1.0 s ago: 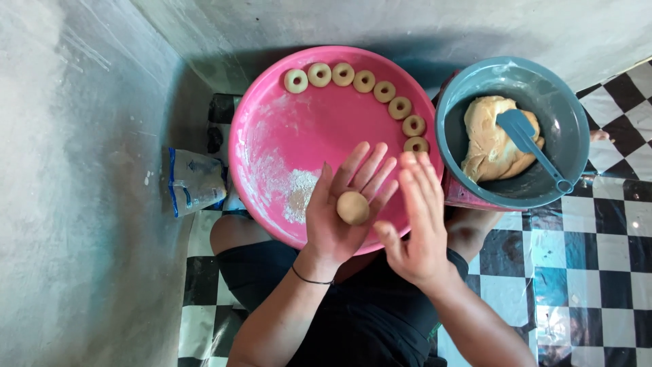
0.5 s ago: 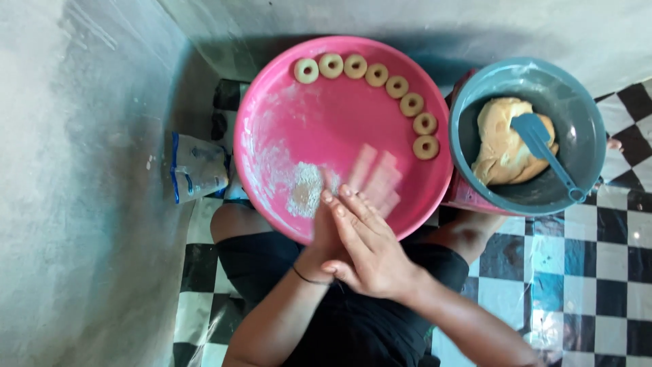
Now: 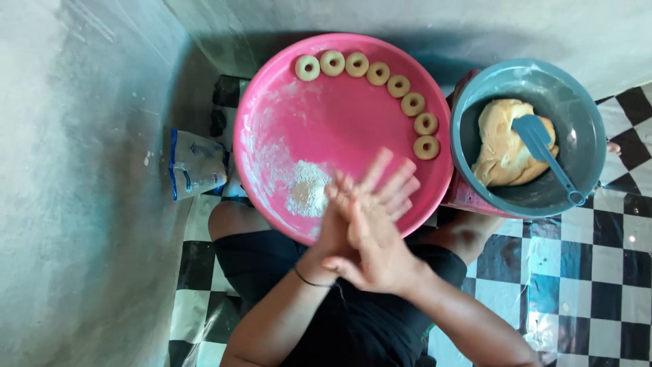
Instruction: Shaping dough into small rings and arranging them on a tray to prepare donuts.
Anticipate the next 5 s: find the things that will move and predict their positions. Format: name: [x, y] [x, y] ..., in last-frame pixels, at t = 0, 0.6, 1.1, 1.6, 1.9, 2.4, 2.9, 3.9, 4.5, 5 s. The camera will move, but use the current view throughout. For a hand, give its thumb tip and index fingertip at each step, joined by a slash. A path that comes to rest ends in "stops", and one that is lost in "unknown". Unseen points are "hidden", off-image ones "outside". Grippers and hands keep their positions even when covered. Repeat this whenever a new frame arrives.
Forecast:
small round piece of dough: [352, 234] [354, 234] [356, 232] [368, 235] [366, 243] [375, 231] [373, 221] [362, 216] [357, 223] [366, 220]
left hand: [340, 172]/[385, 147] [305, 162]/[352, 130] [318, 168]/[368, 139] [350, 273]/[381, 148] [324, 194]/[364, 139] [317, 172]/[364, 130] [327, 179]/[377, 147] [313, 173]/[366, 154] [320, 171]/[377, 147] [322, 173]/[380, 151]
right hand: [319, 266]/[350, 193] [326, 258]/[360, 190] [326, 257]/[363, 190] [339, 267]/[362, 186] [342, 268]/[391, 197] [338, 260]/[370, 185] [340, 246]/[405, 156] [332, 227]/[392, 155] [323, 241]/[366, 170] [332, 234]/[372, 164]

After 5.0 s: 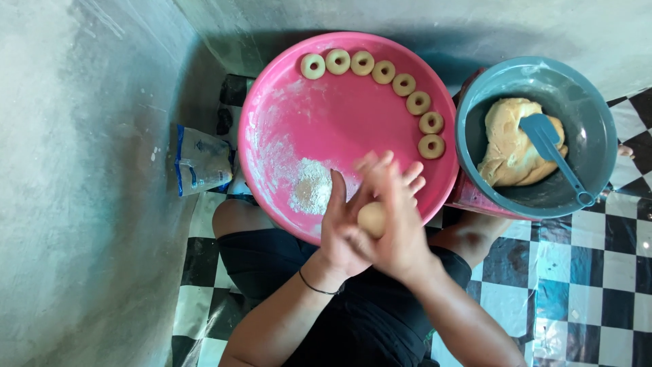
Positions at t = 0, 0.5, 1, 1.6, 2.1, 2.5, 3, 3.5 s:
small round piece of dough: [372, 219] [368, 219] [345, 212] [280, 196] [331, 207] [339, 213] [349, 219] [315, 193]
left hand: [330, 172]/[387, 152] [321, 169]/[377, 146] [303, 164]/[362, 140] [232, 159]/[272, 132] [293, 161]/[340, 141] [303, 169]/[353, 152] [315, 171]/[365, 149] [283, 161]/[320, 148]
right hand: [337, 231]/[379, 163] [340, 227]/[384, 161] [373, 235]/[369, 216] [332, 210]/[324, 192] [348, 238]/[337, 210] [351, 235]/[339, 211] [360, 217]/[354, 183] [346, 217]/[339, 198]

